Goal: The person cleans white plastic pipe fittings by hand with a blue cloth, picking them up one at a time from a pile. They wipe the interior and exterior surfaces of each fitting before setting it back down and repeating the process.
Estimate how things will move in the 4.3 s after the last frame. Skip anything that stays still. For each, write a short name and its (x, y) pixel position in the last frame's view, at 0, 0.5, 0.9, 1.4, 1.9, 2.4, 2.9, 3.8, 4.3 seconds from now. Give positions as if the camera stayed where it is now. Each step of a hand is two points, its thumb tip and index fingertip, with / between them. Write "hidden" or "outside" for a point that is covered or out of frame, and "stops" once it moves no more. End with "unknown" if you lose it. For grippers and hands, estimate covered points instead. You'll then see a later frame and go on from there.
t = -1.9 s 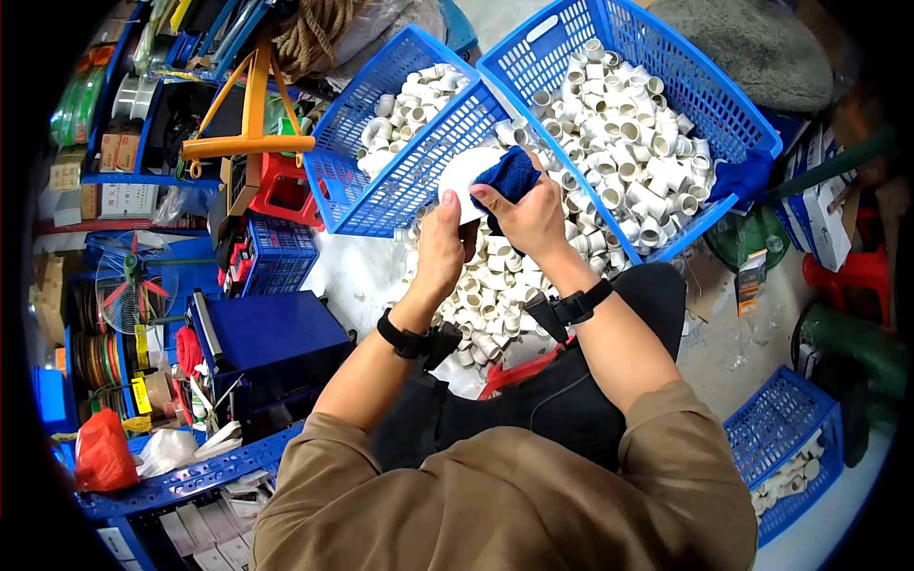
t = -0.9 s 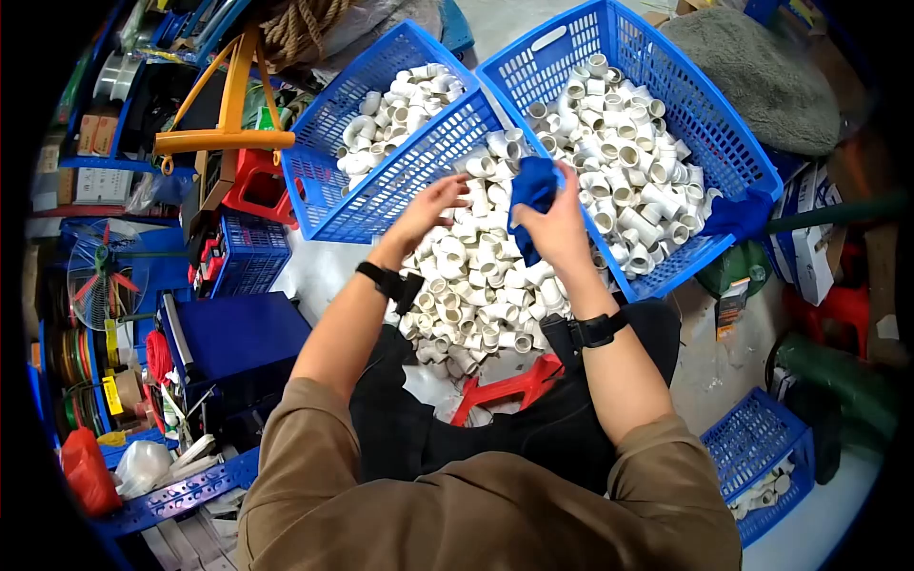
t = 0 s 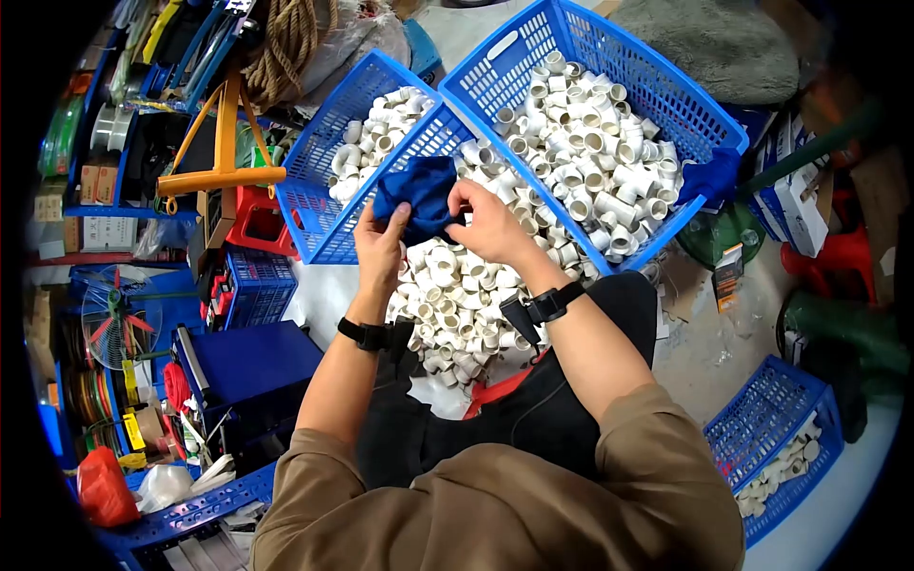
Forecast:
small blue cloth: (418, 196) (410, 229) (397, 224) (382, 224) (390, 258) (407, 243) (429, 228) (430, 232) (408, 241)
left hand: (405, 202)/(400, 191) (380, 202)/(379, 191) (329, 195)/(336, 193) (307, 210)/(319, 193) (320, 208)/(309, 202) (358, 217)/(354, 203) (445, 246)/(425, 215) (366, 219)/(383, 221) (363, 219)/(357, 220)
right hand: (449, 226)/(454, 207) (431, 215)/(434, 215) (461, 193)/(474, 175) (462, 240)/(444, 218) (446, 242)/(440, 220) (452, 211)/(455, 199) (435, 224)/(430, 205) (453, 187)/(456, 182) (444, 201)/(455, 198)

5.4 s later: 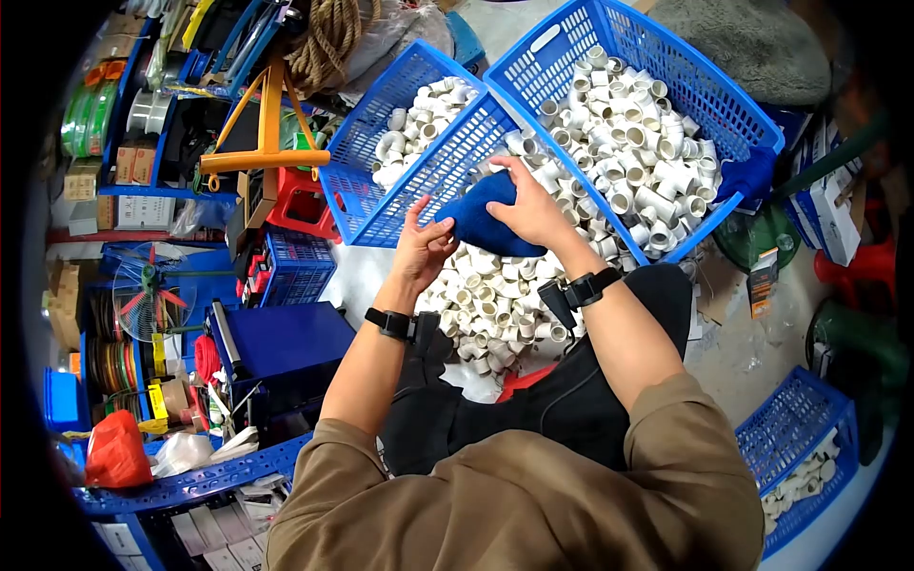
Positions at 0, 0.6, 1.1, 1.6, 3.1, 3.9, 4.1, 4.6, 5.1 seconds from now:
small blue cloth: (486, 218) (485, 210) (474, 211) (486, 197) (617, 103) (532, 138) (525, 158) (591, 181) (610, 214)
white pipe elbow fitting: hidden hidden hidden hidden hidden hidden (521, 205) (551, 223) (587, 193)
left hand: (446, 215)/(432, 195) (450, 222)/(440, 188) (461, 230)/(453, 208) (434, 184)/(430, 184) (580, 197)/(567, 180) (532, 176)/(527, 165) (550, 212)/(533, 195) (550, 253)/(540, 193) (554, 219)/(581, 188)
right hand: (497, 200)/(494, 158) (495, 197)/(491, 138) (504, 192)/(504, 180) (526, 142)/(502, 166) (666, 145)/(646, 123) (519, 204)/(518, 162) (533, 204)/(530, 170) (596, 159)/(541, 174) (595, 186)/(565, 206)

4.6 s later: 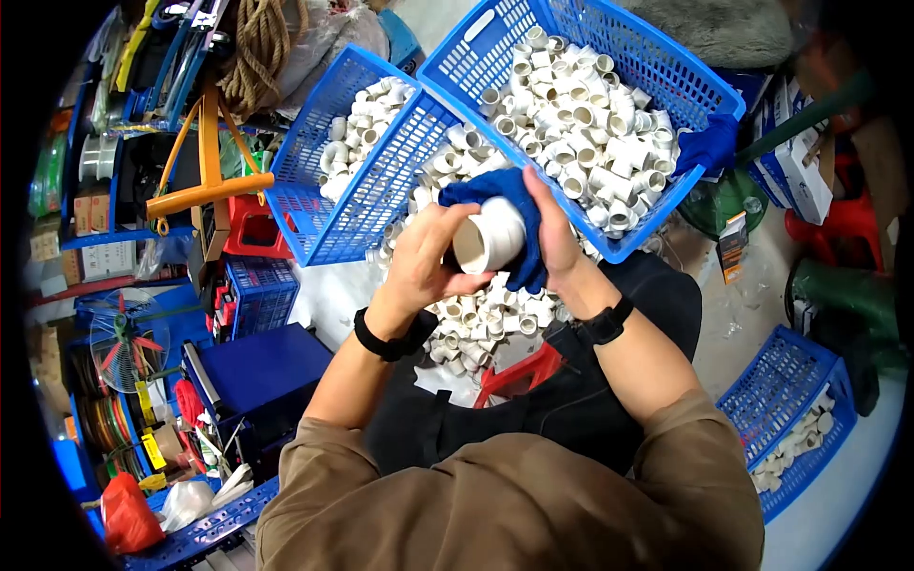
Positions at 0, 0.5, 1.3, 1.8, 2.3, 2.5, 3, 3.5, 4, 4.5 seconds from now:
small blue cloth: (511, 207) (533, 214) (521, 200) (550, 183) (574, 187) (572, 185) (658, 207) (656, 221) stops
large blue cloth: (707, 146) (707, 146) (707, 146) (707, 146) (707, 146) (707, 146) (707, 146) (706, 149) (580, 134) (451, 269)
white pipe elbow fitting: (488, 237) (531, 191) (496, 208) (481, 186) hidden hidden hidden hidden hidden hidden
left hand: (493, 268)/(473, 205) (498, 224)/(522, 188) (471, 176)/(497, 203) (483, 211)/(459, 180) (434, 148)/(423, 137) (571, 178)/(576, 173) (671, 211)/(655, 176) (704, 172)/(699, 151) (620, 52)/(617, 62) (350, 284)/(313, 277)
right hand: (531, 158)/(471, 183) (539, 182)/(510, 206) (501, 219)/(519, 168) (579, 146)/(544, 156) (589, 161)/(567, 170) (605, 171)/(591, 179) (694, 216)/(705, 209) (735, 199)/(750, 193) (661, 172)/(708, 130) (531, 227)/(531, 211)

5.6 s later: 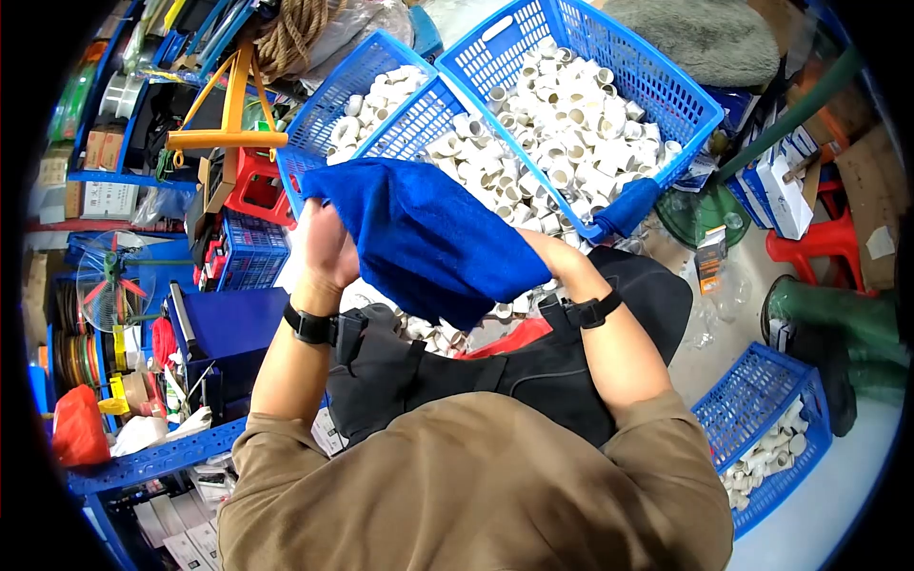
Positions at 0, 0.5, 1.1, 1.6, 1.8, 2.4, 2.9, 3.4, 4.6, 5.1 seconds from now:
large blue cloth: (424, 236) (468, 212) (449, 208) (449, 201) (445, 212) (457, 222) (423, 214) (433, 193) (540, 189) (495, 170)
left hand: (316, 171)/(379, 154) (386, 207)/(378, 179) (359, 201)/(350, 195) (379, 192)/(384, 206) (421, 192)/(435, 206) (430, 229)/(440, 201) (377, 215)/(389, 184) (387, 187)/(394, 159) (459, 224)/(459, 206) (459, 198)/(442, 159)
right hand: (482, 272)/(463, 247) (523, 220)/(515, 187) (531, 168)/(533, 175) (502, 183)/(512, 151) (457, 235)/(455, 198) (490, 201)/(507, 171) (463, 212)/(467, 209) (475, 187)/(479, 186) (515, 124)/(516, 127) (467, 159)/(486, 150)

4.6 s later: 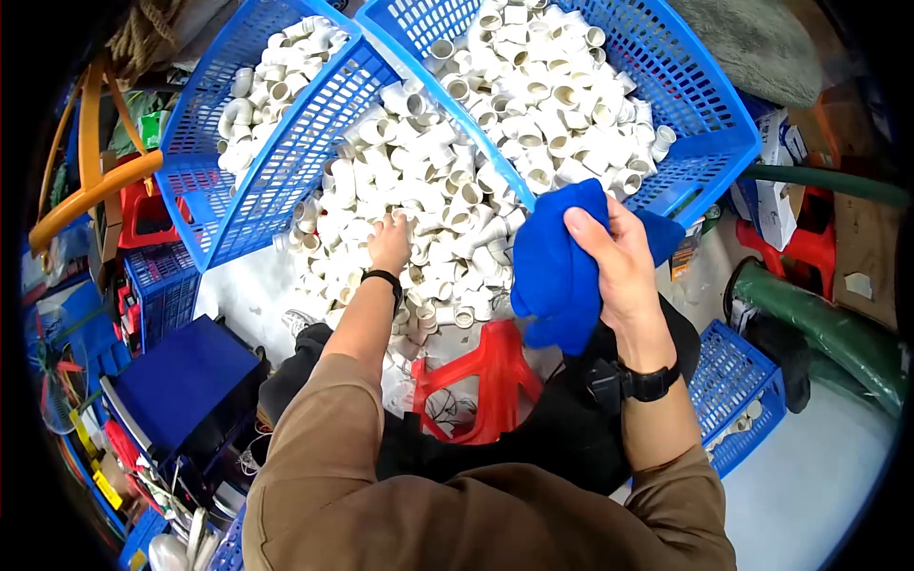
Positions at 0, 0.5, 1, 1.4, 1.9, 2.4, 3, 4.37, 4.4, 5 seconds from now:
large blue cloth: (560, 264) (477, 229) (478, 428) (512, 403) (530, 435) (528, 457) (521, 451) (506, 423) (503, 417) (523, 411)
large white curved pipe fitting: hidden (417, 245) (429, 422) (468, 449) (481, 481) (416, 444) (471, 453) (449, 427) (446, 417) (472, 429)
left hand: (406, 242)/(401, 216) (431, 272)/(393, 205) (452, 446)/(431, 369) (457, 471)/(460, 411) (466, 500)/(472, 446) (417, 517)/(371, 380) (491, 486)/(429, 396) (470, 469)/(427, 347) (481, 452)/(421, 340) (438, 480)/(492, 364)
right hand: (568, 212)/(555, 199) (462, 252)/(491, 229) (455, 431)/(455, 351) (481, 345)/(423, 347) (486, 408)/(444, 413) (563, 477)/(543, 377) (547, 433)/(513, 392) (479, 445)/(530, 376) (477, 436)/(526, 370) (498, 445)/(496, 359)

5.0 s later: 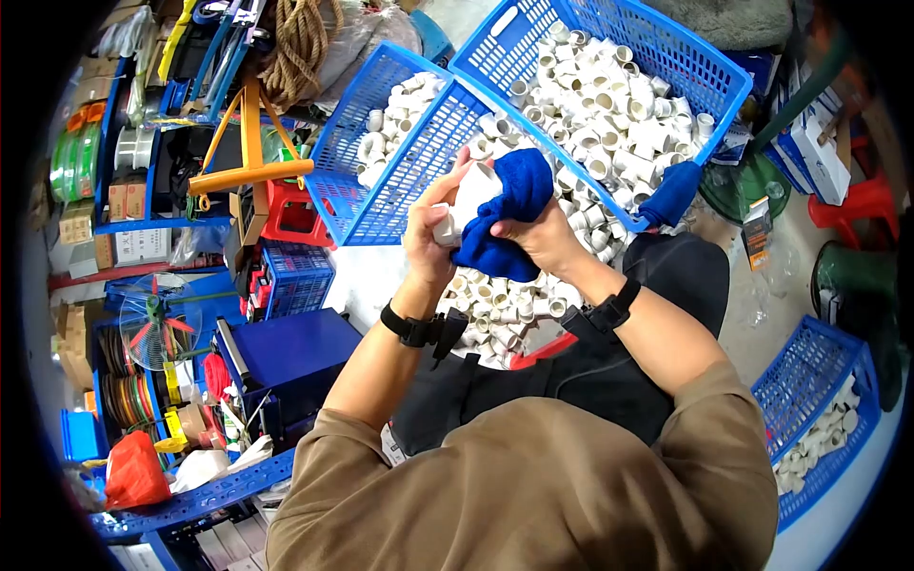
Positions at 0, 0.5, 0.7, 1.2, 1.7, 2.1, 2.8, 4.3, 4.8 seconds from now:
large blue cloth: (510, 211) (499, 240) (500, 229) (528, 215) (546, 184) (626, 134) (637, 106) (544, 167) (554, 169)
large white curved pipe fitting: (470, 201) (474, 211) (466, 208) (472, 202) (484, 180) (508, 107) hidden hidden hidden
white curved pipe fitting: hidden hidden hidden hidden hidden hidden hidden (507, 177) (521, 190)
left hand: (439, 204)/(475, 156) (440, 198)/(479, 180) (421, 173)/(447, 163) (400, 177)/(427, 189) (449, 186)/(448, 184) (480, 104)/(490, 117) (550, 205)/(534, 190) (512, 191)/(490, 182) (523, 198)/(504, 186)
right hand: (487, 220)/(491, 176) (486, 236)/(476, 193) (487, 227)/(485, 183) (543, 199)/(485, 179) (541, 142)/(521, 151) (665, 104)/(635, 94) (694, 88)/(632, 67) (541, 136)/(541, 124) (558, 133)/(564, 124)

